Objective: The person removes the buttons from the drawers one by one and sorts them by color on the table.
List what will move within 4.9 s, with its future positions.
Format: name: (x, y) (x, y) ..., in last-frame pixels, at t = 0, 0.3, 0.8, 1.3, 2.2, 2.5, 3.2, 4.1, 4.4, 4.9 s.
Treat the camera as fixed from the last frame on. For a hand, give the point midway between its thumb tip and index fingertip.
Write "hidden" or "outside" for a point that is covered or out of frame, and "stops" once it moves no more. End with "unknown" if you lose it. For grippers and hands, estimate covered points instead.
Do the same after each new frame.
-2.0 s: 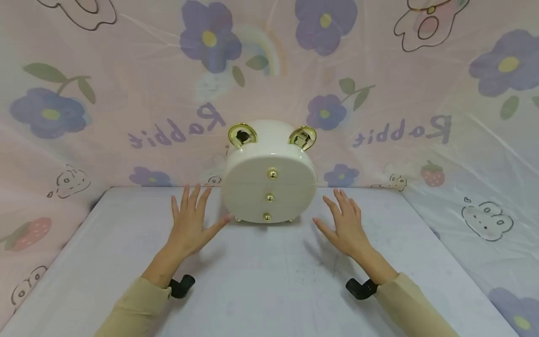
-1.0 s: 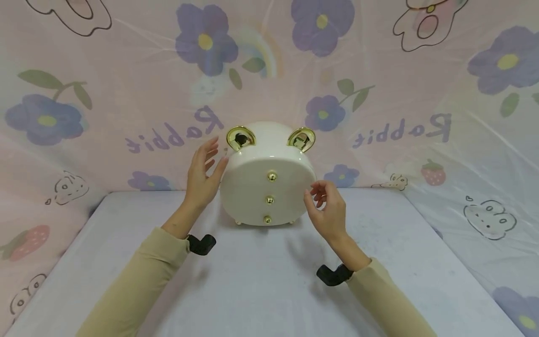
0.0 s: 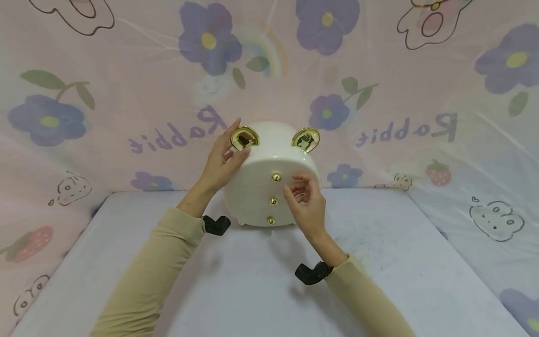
cream drawer with arched front and gold knob: (275, 175) (275, 175) (275, 175) (274, 175) (277, 188) (278, 195) (278, 201) stops
right hand: (291, 184) (289, 183) (279, 181) (277, 181) (283, 201) (284, 210) (299, 214) (328, 173) (319, 174) (312, 182)

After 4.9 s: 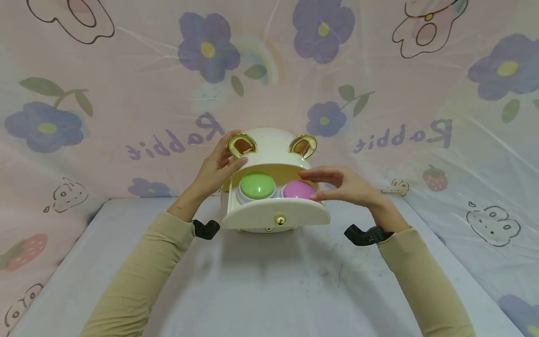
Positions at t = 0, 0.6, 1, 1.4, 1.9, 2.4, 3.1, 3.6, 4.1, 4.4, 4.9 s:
pink button with white base: (299, 192) (301, 193) (300, 193) (300, 193) (299, 189) (297, 181) (322, 176) (339, 172) (346, 175) (345, 179) (340, 187)
right hand: (310, 188) (307, 194) (308, 195) (308, 196) (309, 189) (309, 176) (329, 169) (346, 167) (352, 168) (349, 172) (343, 181)

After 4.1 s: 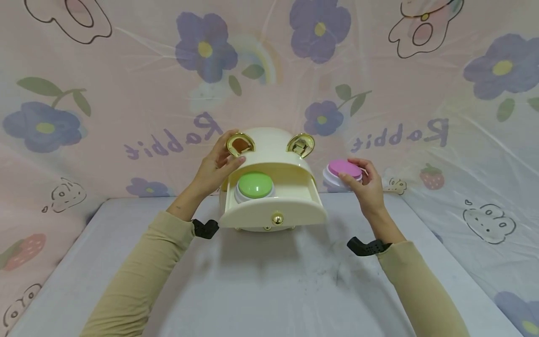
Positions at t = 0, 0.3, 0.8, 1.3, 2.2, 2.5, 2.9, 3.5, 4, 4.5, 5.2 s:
pink button with white base: (343, 174) (342, 178) (338, 186) (334, 194) (331, 206) (331, 207) (331, 213) stops
right hand: (349, 167) (346, 171) (341, 180) (336, 189) (330, 203) (331, 205) (334, 211) (334, 208) (338, 189) (340, 170) (319, 161)

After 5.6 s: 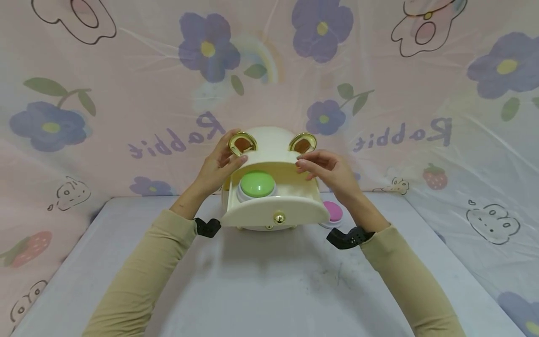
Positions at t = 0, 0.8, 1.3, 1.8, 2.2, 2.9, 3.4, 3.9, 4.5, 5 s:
green button with white base: (257, 186) (257, 186) (257, 186) (261, 186) (276, 184) (323, 178) (343, 185) (349, 198) (346, 219) (343, 233)
right hand: (302, 162) (269, 180) (263, 183) (266, 182) (282, 178) (332, 174) (352, 181) (357, 196) (352, 217) (349, 232)

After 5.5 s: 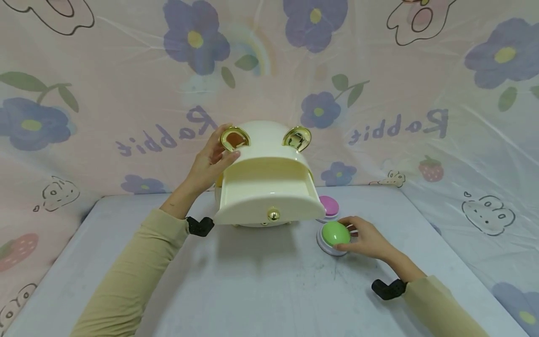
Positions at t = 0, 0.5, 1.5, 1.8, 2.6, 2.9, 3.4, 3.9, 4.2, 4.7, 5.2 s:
cream drawer with arched front and gold knob: (269, 200) (269, 200) (269, 200) (269, 200) (269, 200) (270, 201) (269, 195) (267, 181) (265, 175) stops
right hand: (340, 236) (340, 237) (331, 205) (321, 207) (283, 223) (275, 221) (275, 213) (269, 189) (267, 181) (272, 187) (268, 203)

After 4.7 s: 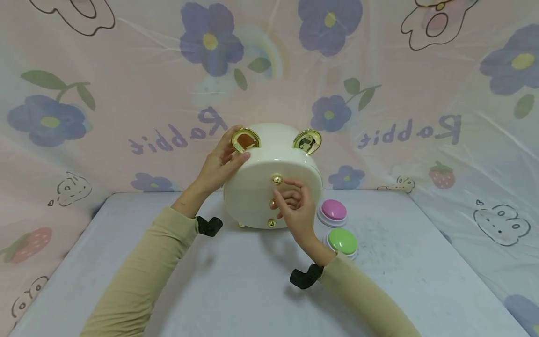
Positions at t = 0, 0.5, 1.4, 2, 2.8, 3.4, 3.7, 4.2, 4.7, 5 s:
cream rectangular drawer with gold knob: (273, 202) (273, 202) (274, 203) (274, 204) (277, 213) (278, 223) stops
right hand: (282, 189) (277, 205) (276, 206) (277, 210) (280, 226) (285, 242) (284, 245) (285, 249) (304, 223) (305, 204)

